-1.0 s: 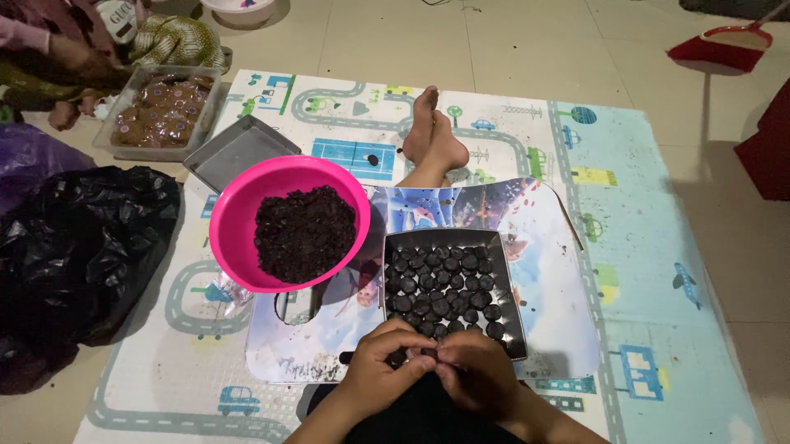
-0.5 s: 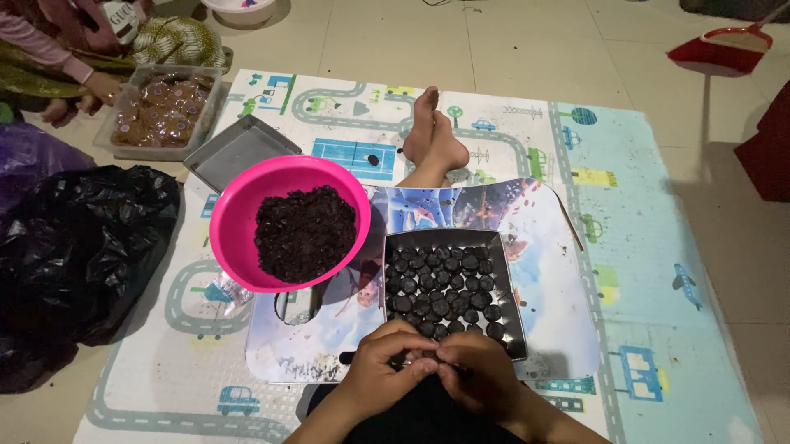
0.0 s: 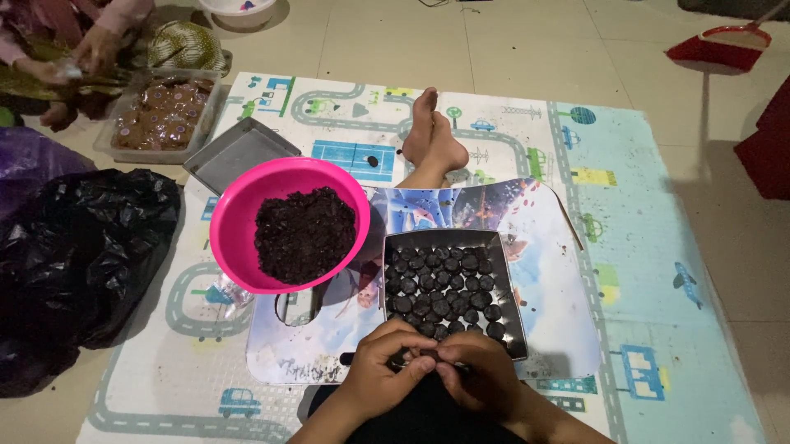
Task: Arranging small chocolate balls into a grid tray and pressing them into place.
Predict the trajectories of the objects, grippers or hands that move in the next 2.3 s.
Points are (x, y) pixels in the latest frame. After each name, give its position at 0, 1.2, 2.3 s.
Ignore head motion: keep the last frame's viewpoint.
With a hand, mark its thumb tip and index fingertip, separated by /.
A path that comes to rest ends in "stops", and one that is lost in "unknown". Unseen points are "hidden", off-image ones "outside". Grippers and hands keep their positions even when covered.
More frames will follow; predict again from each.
right hand: (440, 369)/(447, 353) (428, 396)/(440, 381) (443, 366)/(438, 364)

